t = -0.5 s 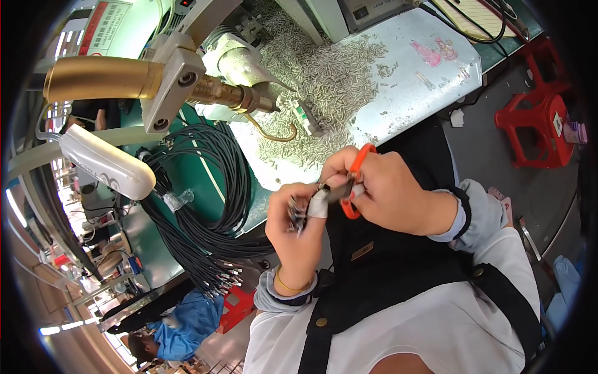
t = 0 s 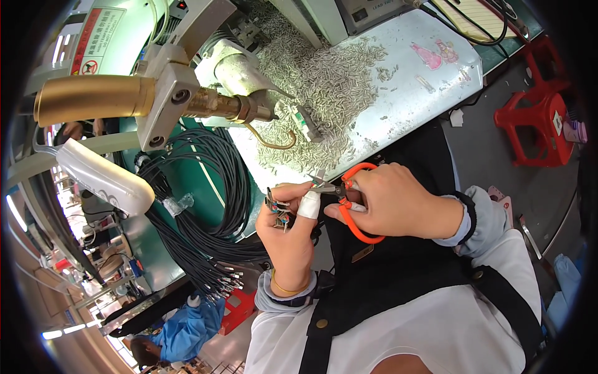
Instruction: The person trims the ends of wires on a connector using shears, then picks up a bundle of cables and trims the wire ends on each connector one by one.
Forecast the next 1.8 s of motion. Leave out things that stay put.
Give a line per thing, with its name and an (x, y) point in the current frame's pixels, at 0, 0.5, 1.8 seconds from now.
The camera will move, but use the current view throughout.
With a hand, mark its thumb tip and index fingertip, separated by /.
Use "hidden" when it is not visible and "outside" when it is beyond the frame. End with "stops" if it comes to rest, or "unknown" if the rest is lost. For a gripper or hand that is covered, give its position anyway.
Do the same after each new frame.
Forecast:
orange-handled shears: (348, 196) (334, 114) (342, 188)
bunch of black cables with connectors: (282, 211) (268, 144) (306, 201)
left hand: (312, 194)/(305, 189) (286, 135)/(285, 134) (324, 190)/(323, 177)
right hand: (338, 211)/(369, 201) (318, 132)/(336, 144) (333, 170)/(333, 158)

